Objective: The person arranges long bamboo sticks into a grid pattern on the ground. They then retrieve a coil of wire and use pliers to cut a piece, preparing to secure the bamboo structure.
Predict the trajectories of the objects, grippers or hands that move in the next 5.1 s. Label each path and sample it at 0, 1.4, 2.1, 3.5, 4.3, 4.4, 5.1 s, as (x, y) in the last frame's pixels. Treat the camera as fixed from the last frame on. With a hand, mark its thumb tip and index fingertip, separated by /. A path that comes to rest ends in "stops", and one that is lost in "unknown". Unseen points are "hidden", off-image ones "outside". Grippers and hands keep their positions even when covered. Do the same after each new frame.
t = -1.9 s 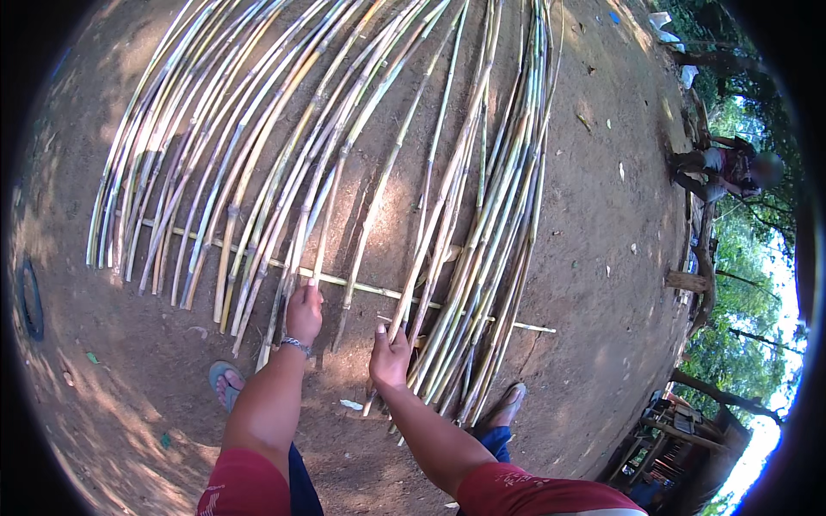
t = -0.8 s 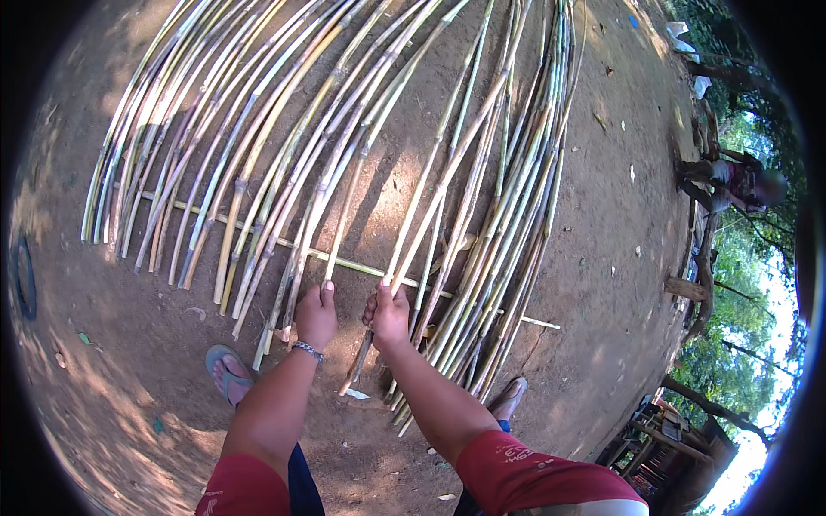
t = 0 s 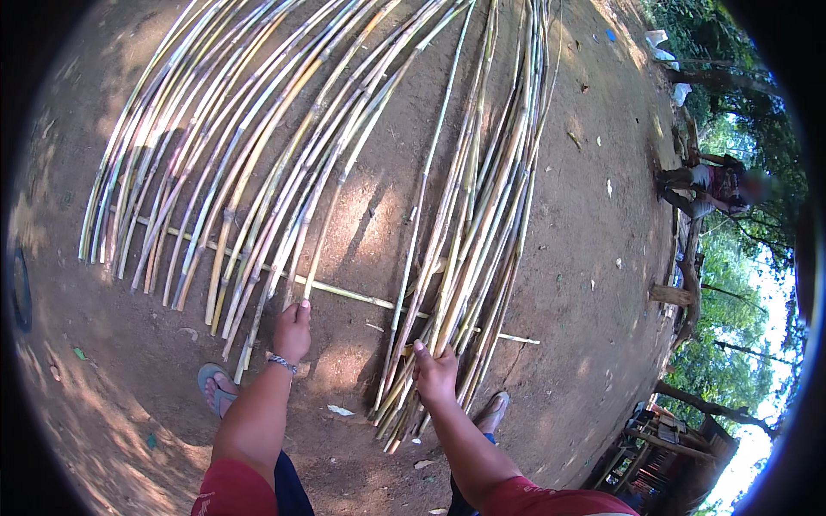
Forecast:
long yellowish bamboo pole: (355, 152) (300, 214) (300, 214) hidden hidden hidden hidden
long cream bamboo pole: (497, 181) (359, 232) (359, 232) (336, 287) (349, 258) (360, 246) (360, 246)
long pale bamboo pole with dark end: (480, 181) (333, 283) (333, 283) (333, 283) (322, 286) (317, 279) (317, 279)
three thin bamboo poles: (452, 168) (424, 257) (394, 284) (385, 246) stops
long pale green bamboo pole: hidden hidden hidden (283, 279) (283, 279) (283, 279) (310, 255)
long yellow-green bamboo pole: hidden hidden hidden hidden (274, 279) (274, 279) (296, 262)
left hand: (304, 302)/(305, 319) (396, 339)/(376, 328) (360, 350)/(359, 343) (281, 378)/(289, 378) (263, 373)/(277, 373) (254, 377)/(269, 378) (261, 364)/(274, 370)
right hand: (416, 344)/(419, 344) (416, 345)/(424, 330) (362, 345)/(360, 341) (376, 340)/(401, 318) (304, 345)/(307, 314) (297, 343)/(307, 309) (277, 322)/(292, 314)

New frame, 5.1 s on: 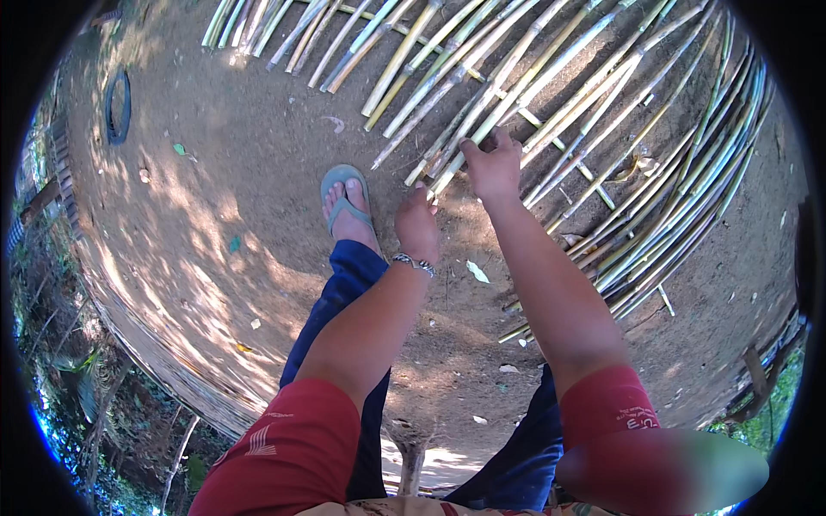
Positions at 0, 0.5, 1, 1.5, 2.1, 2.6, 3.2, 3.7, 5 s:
long cream bamboo pole: (604, 90) (604, 90) (604, 90) (604, 90) (604, 90) (604, 90) (604, 90) (604, 90) (654, 73)
long pale bamboo pole with dark end: (587, 88) (587, 88) (587, 88) (587, 88) (587, 88) (587, 88) (587, 88) (587, 88) (663, 70)
long pale green bamboo pole: (542, 80) (559, 93) (570, 90) (587, 86) (576, 84) (586, 65) (581, 93) (592, 83) (622, 50)
long yellow-green bamboo pole: (527, 77) (536, 83) (544, 80) (544, 80) (543, 79) (560, 65) (560, 65) (570, 69) (569, 22)
long whitish bamboo pole: (506, 67) (506, 74) (511, 72) (518, 66) (513, 70) (519, 51) (519, 51) (519, 51) hidden
long purplish bamboo pole: (458, 74) (458, 74) (458, 74) (480, 67) (487, 69) (495, 48) (495, 48) (495, 48) hidden
left hand: (421, 182)/(431, 196) (418, 152)/(425, 163) (425, 165)/(411, 162) (403, 148)/(406, 146) (454, 151)/(421, 129) (439, 148)/(410, 128) (438, 169)/(423, 140) (474, 171)/(468, 159) (515, 184)/(516, 164)
right hand: (466, 139)/(486, 140) (470, 144)/(501, 147) (492, 129)/(542, 121) (496, 130)/(514, 138) (492, 130)/(502, 128) (479, 129)/(492, 127) (482, 135)/(536, 149) (507, 146)/(516, 143) (551, 160)/(565, 156)

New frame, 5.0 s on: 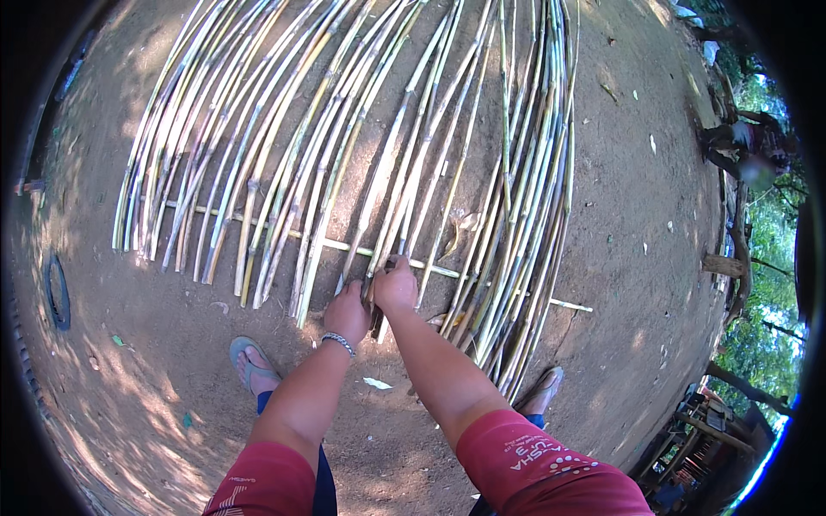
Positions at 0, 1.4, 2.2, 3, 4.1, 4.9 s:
thick pale brown bamboo pole: hidden (601, 99) hidden hidden hidden outside
large bundle of long bamboo poles: (536, 168) (536, 168) (536, 168) (536, 168) (536, 168) (532, 184)
long cream bamboo pole: (419, 148) (423, 110) hidden hidden hidden hidden
long pale bamboo pole with dark end: (408, 148) (404, 111) hidden hidden hidden hidden
three thin bamboo poles: (441, 155) (450, 128) hidden hidden (442, 159) (442, 159)
long pale green bamboo pole: (387, 148) (392, 120) hidden hidden hidden hidden
left hand: (362, 304)/(357, 287) (408, 331)/(396, 322) (580, 505)/(570, 497) outside (389, 448)/(372, 469) (313, 408)/(300, 423)
right hand: (380, 270)/(394, 259) (539, 299)/(535, 314) (670, 207)/(620, 196) outside (438, 345)/(441, 332) (468, 257)/(470, 247)

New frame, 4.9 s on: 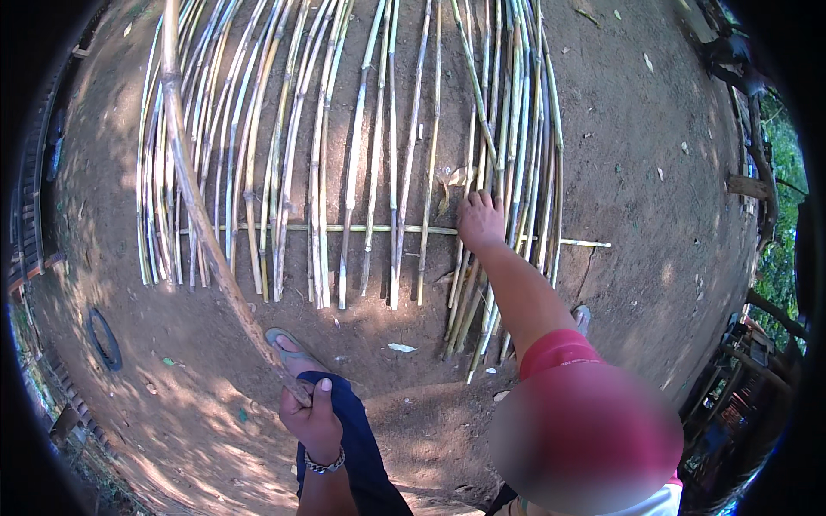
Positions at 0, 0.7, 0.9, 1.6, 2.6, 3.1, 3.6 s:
thick pale brown bamboo pole: (172, 84) (351, 53) (441, 55) (556, 123) (461, 156) (437, 98) hidden
large bundle of long bamboo poles: (514, 129) (558, 127) (568, 120) (557, 140) stops
left hand: (324, 380)/(315, 394) (383, 374)/(373, 393) (401, 373)/(388, 391) (489, 341)/(478, 350) (454, 306)/(437, 296) (237, 416)/(237, 408) outside/(311, 511)
right hand: (466, 212)/(468, 203) (540, 192)/(533, 176) (542, 204)/(548, 178) (492, 248)/(486, 259) (446, 209)/(458, 181) (551, 410)/(558, 370) (139, 479)/(129, 437)

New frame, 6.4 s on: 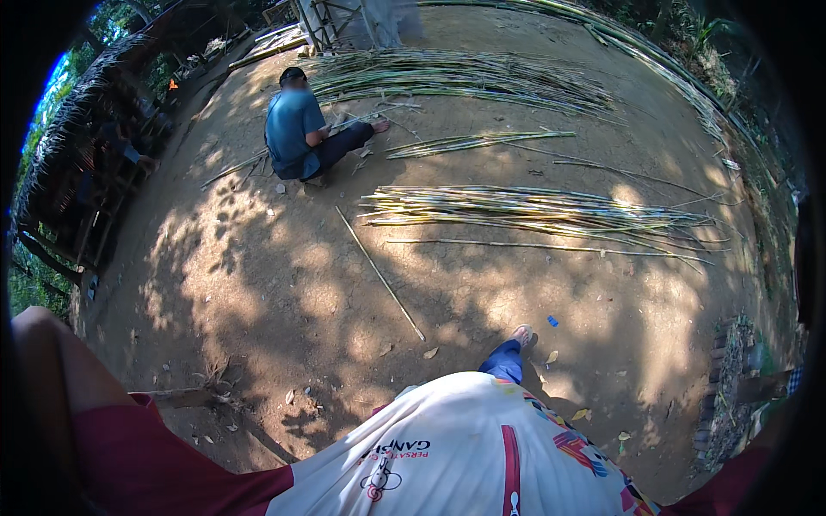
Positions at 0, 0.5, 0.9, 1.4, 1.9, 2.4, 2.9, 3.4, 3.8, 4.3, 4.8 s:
small bunch of green bamboo sticks: (471, 141) (471, 141) (471, 141) (471, 141) (471, 141) (472, 143) (466, 153) (485, 131) (468, 121) (448, 159) (473, 227)
right hand: (736, 348)/(743, 324) (731, 103)/(727, 83) unknown

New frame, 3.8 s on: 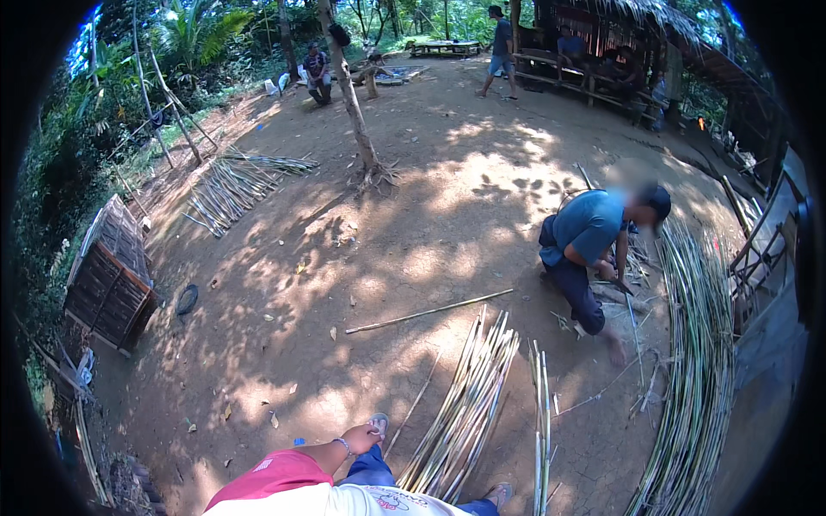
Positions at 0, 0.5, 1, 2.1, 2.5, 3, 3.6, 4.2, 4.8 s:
small bunch of green bamboo sticks: (543, 451) (457, 387) (348, 366) (290, 230) (257, 213) (257, 192) (249, 178) (242, 186) (245, 161)
left hand: (384, 438)/(376, 435) (331, 479)/(333, 484) (219, 415)/(223, 418) (230, 362)/(231, 368) (194, 331)/(197, 336) (205, 285)/(207, 292) (208, 255)/(209, 261) (197, 219)/(196, 224) (235, 165)/(237, 168)
right hand: (529, 511)/(534, 512) (487, 453)/(499, 446) (351, 386)/(361, 383) (291, 226)/(295, 223) (257, 206)/(260, 203) (254, 186)/(255, 187) (234, 183)/(233, 185) (245, 177)/(246, 179) (248, 113)/(245, 119)

